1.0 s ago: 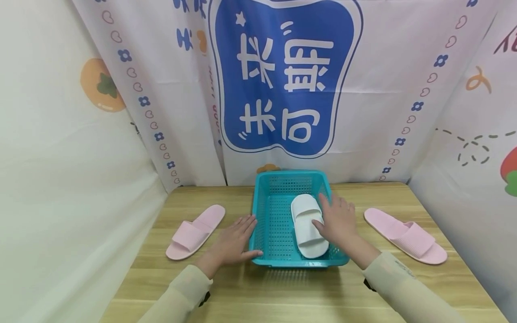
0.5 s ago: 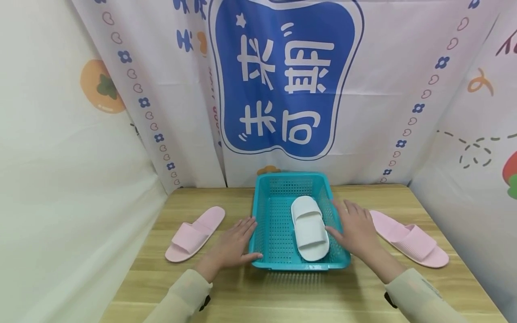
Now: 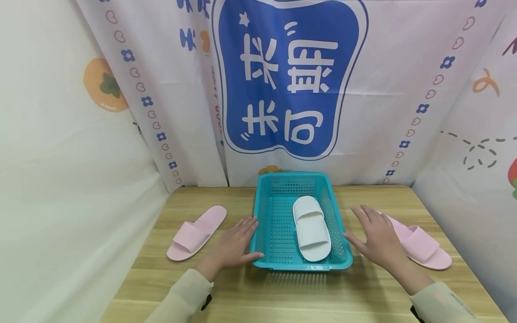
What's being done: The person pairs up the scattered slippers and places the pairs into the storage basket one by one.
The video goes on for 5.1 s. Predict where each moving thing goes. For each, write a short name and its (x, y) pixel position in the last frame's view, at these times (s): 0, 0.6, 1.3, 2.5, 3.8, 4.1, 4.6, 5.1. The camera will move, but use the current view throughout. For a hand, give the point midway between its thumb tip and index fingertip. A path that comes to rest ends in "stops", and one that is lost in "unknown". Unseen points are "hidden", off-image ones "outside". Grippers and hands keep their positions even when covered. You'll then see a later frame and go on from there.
left hand: (253, 238) (254, 237) (242, 234) (197, 226) (190, 234) stops
right hand: (341, 221) (367, 226) (395, 230) (401, 242) stops

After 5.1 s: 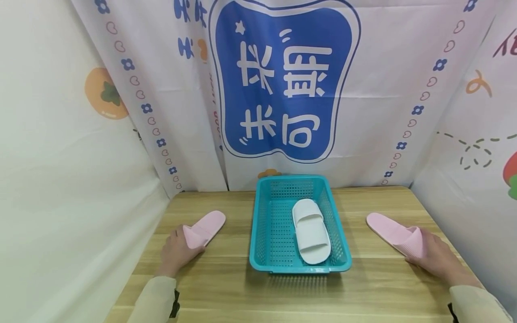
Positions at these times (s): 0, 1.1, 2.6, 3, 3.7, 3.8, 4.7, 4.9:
pink slipper: (195, 236) (197, 230) (208, 218) (210, 215) (219, 210) (221, 208) (238, 203) (240, 203)
pink slipper: (407, 240) (415, 232) (404, 213) (398, 209) (389, 203) (388, 202) (378, 197) (376, 197)
left hand: (186, 238) (186, 230) (195, 222) (198, 219) (206, 213) (208, 212) (223, 207) (226, 206)
right hand: (400, 244) (413, 233) (403, 218) (401, 214) (394, 210) (393, 209) (385, 204) (383, 204)

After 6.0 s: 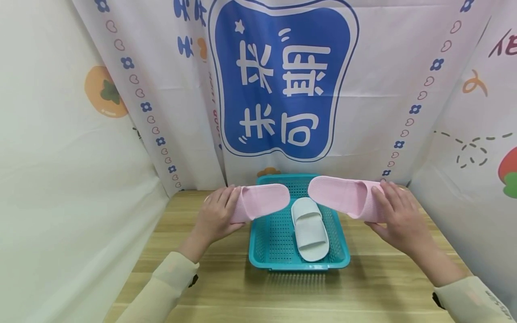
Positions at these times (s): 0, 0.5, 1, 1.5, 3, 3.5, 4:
pink slipper: (250, 203) (255, 204) (260, 205) (264, 207) (275, 209) (277, 210) (279, 210)
pink slipper: (356, 198) (351, 199) (345, 200) (340, 203) (325, 208) (323, 210) (320, 211)
left hand: (236, 206) (242, 207) (246, 208) (251, 210) (267, 211) (270, 213) (271, 213)
right hand: (363, 205) (359, 206) (353, 206) (348, 209) (331, 213) (328, 216) (325, 216)

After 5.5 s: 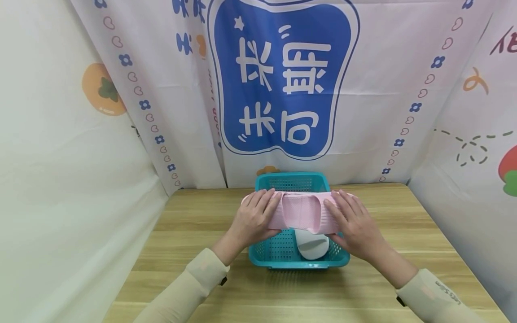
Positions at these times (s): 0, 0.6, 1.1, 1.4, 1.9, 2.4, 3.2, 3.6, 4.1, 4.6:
pink slipper: (282, 211) (284, 211) (285, 212) (286, 213) (287, 214) (288, 215) (289, 216) (289, 216) stops
pink slipper: (314, 212) (313, 212) (311, 213) (311, 214) (308, 215) (308, 216) (308, 217) (308, 217) (309, 220) (309, 223)
right hand: (318, 217) (316, 218) (313, 218) (313, 219) (311, 220) (309, 221) (309, 222) (308, 222) (311, 226) (314, 234)

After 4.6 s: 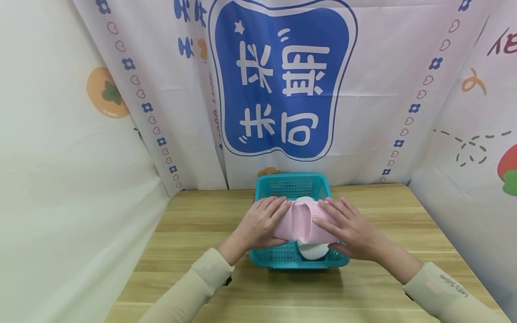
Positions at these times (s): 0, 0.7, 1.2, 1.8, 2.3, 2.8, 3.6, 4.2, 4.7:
pink slipper: (290, 220) (290, 221) (291, 222) (290, 222) (292, 219) (296, 209) (301, 198) stops
pink slipper: (309, 223) (308, 224) (308, 226) (307, 226) (310, 223) (315, 217) (320, 208) (318, 207) (316, 207)
left hand: (283, 222) (283, 224) (284, 225) (283, 224) (280, 222) (268, 220) (254, 227) (253, 232) (252, 236)
right hand: (313, 234) (313, 238) (313, 239) (311, 239) (312, 236) (317, 229) (318, 221) (316, 220) (312, 219)

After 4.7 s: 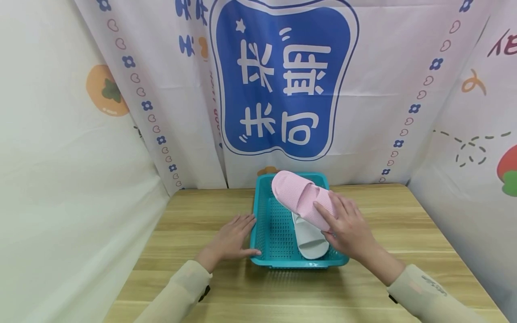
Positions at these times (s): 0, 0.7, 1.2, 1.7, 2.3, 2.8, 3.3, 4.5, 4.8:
pink slipper: (299, 196) (294, 195) (292, 196) (287, 198) (285, 200) (280, 202) (278, 203) (275, 210) (275, 210)
pink slipper: (316, 206) (309, 206) (304, 206) (295, 206) (291, 206) (286, 205) (282, 208) (278, 215) (279, 215)
right hand: (312, 219) (302, 215) (296, 211) (287, 208) (280, 205) (274, 205) (269, 206) (264, 211) (264, 211)

